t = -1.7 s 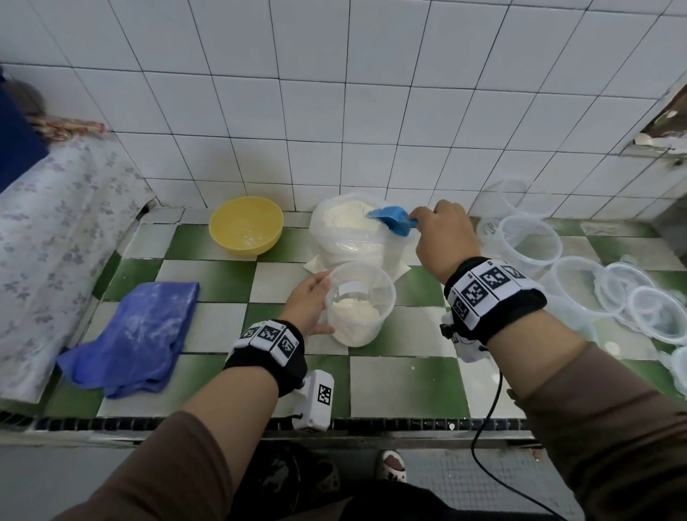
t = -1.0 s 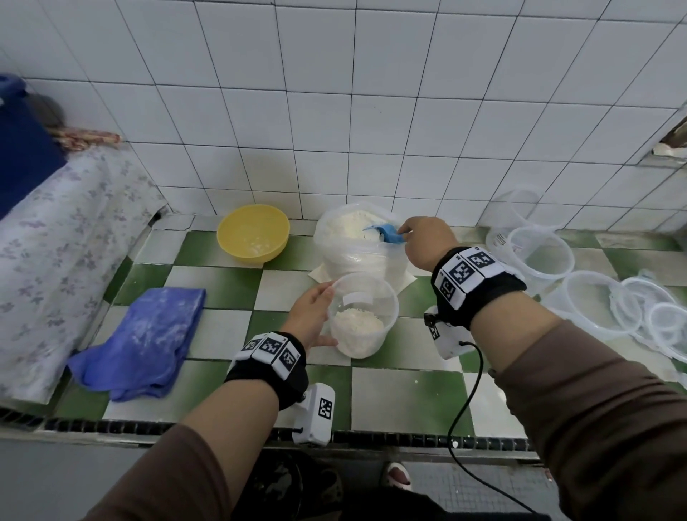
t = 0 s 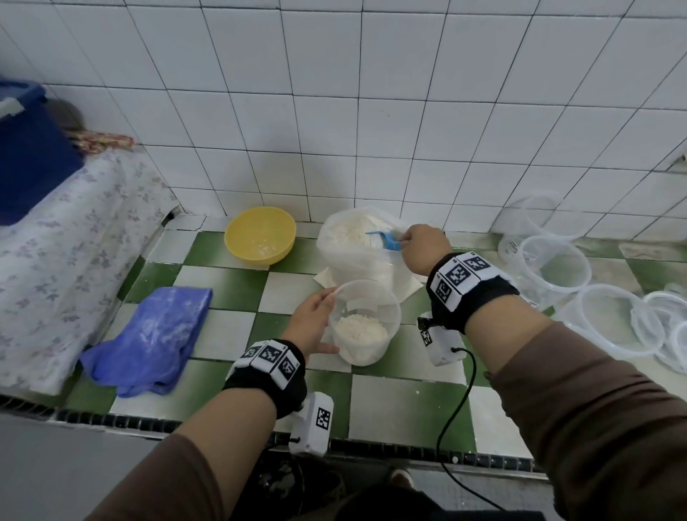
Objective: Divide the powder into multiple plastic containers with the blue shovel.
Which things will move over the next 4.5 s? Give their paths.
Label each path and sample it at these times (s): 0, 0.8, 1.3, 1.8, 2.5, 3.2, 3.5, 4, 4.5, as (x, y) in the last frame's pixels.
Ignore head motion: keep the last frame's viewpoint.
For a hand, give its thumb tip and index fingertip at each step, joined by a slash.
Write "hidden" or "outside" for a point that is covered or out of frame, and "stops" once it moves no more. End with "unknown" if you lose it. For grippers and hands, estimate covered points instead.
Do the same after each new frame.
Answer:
blue plastic scoop: (389, 241) (398, 236) (401, 289) (383, 309) (383, 306) (415, 224) (404, 233) (387, 240) (384, 243)
right hand: (410, 247)/(404, 251) (426, 249)/(415, 244) (435, 297)/(423, 297) (419, 310)/(400, 310) (419, 296)/(409, 297) (452, 235)/(442, 223) (440, 244)/(428, 231) (414, 248)/(407, 242) (410, 244)/(408, 253)

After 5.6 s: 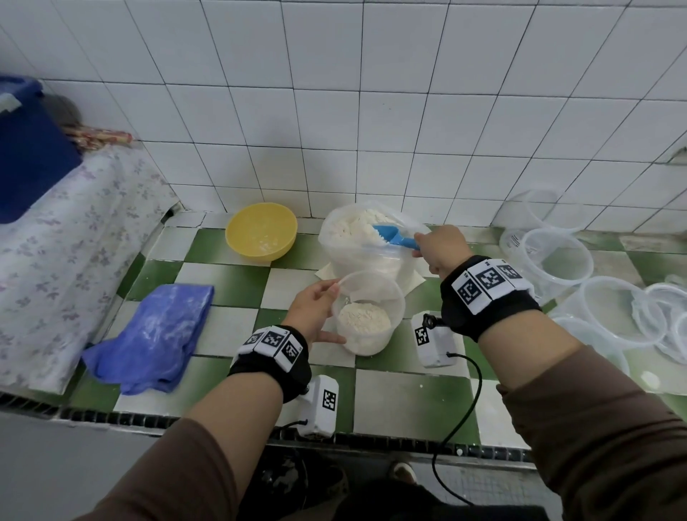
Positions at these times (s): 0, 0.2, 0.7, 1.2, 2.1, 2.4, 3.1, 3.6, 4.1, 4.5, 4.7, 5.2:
blue plastic scoop: (394, 236) (397, 234) (407, 246) (407, 289) (375, 300) (379, 297) (411, 223) (401, 219) (385, 237) (387, 239) (389, 239) (378, 241)
right hand: (426, 242)/(418, 238) (425, 237)/(421, 247) (442, 249)/(435, 256) (441, 281)/(435, 294) (415, 303)/(396, 295) (412, 288)/(401, 285) (454, 219)/(442, 217) (440, 239)/(424, 224) (413, 242)/(401, 236) (415, 230)/(403, 238) (417, 234)/(405, 240) (397, 239)/(397, 246)

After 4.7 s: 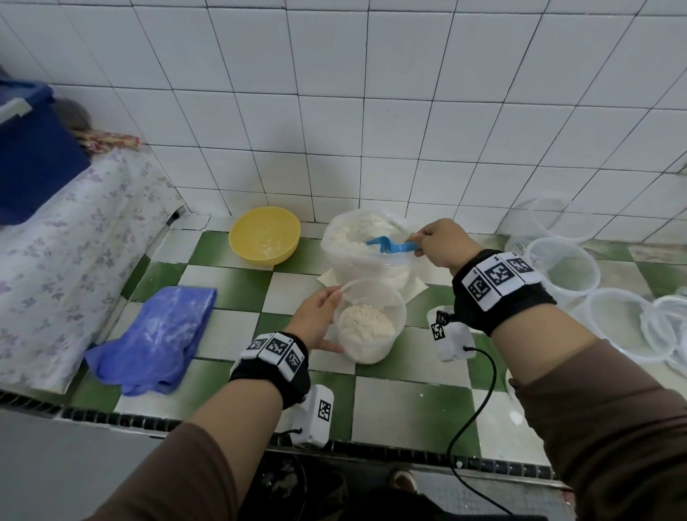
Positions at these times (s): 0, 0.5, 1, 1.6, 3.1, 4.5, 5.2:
blue plastic scoop: (391, 246) (379, 248) (378, 249) (398, 245) (379, 307) (415, 231) (399, 239)
right hand: (419, 242)/(407, 248) (399, 247)/(399, 253) (399, 253)/(399, 257) (420, 250)/(415, 258) (413, 298)/(396, 300) (447, 236)/(440, 229) (427, 238)/(414, 233)

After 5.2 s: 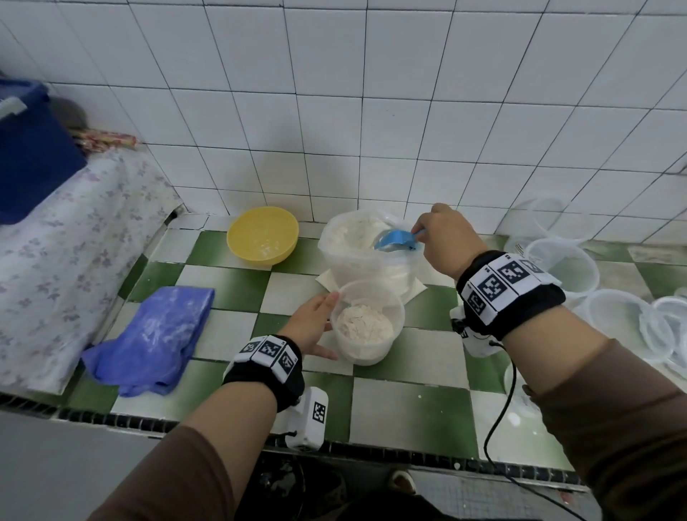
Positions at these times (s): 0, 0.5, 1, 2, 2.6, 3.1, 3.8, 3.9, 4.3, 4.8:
blue plastic scoop: (397, 240) (391, 247) (383, 252) (396, 244) (408, 254) (395, 298) (380, 300) (384, 296) (393, 274) (402, 226)
right hand: (425, 239)/(413, 233) (415, 235)/(412, 243) (405, 246)/(406, 258) (420, 242)/(415, 253) (444, 250)/(434, 258) (422, 285)/(418, 296) (421, 295)/(404, 290) (421, 291)/(408, 288) (440, 266)/(428, 270) (442, 223)/(429, 225)

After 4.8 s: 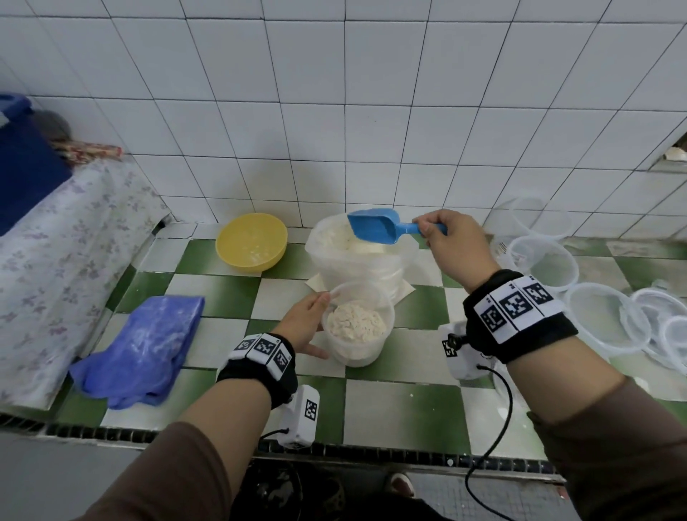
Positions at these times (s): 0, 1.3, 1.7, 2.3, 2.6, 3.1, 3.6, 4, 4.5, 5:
blue plastic scoop: (386, 227) (369, 249) (374, 246) (386, 241) (391, 264) (387, 300) (370, 305) stops
right hand: (425, 223)/(413, 225) (394, 240)/(390, 252) (401, 243)/(398, 255) (423, 240)/(413, 245) (431, 259)/(423, 268) (420, 282)/(416, 300) (404, 294)/(392, 296) (408, 288)/(393, 285) (403, 293)/(391, 295) (400, 283)/(388, 288)

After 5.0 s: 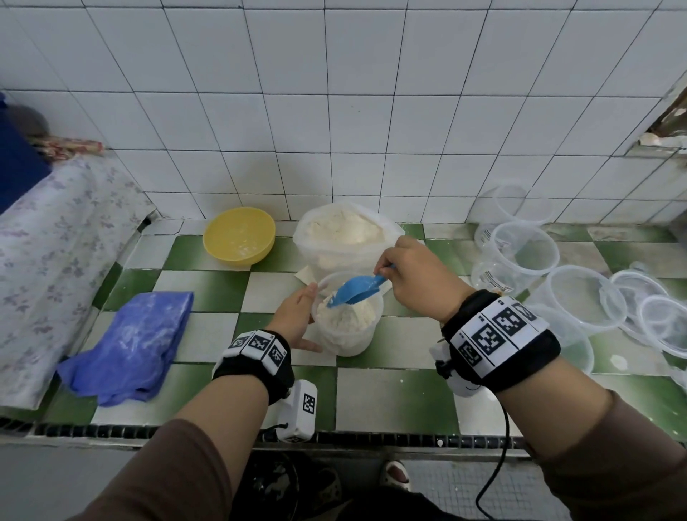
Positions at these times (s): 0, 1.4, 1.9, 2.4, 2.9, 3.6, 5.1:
blue plastic scoop: (357, 289) (364, 228) (357, 240) (361, 239) (368, 236) (378, 267) (364, 277)
right hand: (386, 269)/(376, 275) (396, 233)/(382, 228) (381, 228)/(377, 239) (388, 234)/(383, 245) (395, 233)/(388, 247) (417, 257)/(409, 267) (404, 261)/(391, 262)

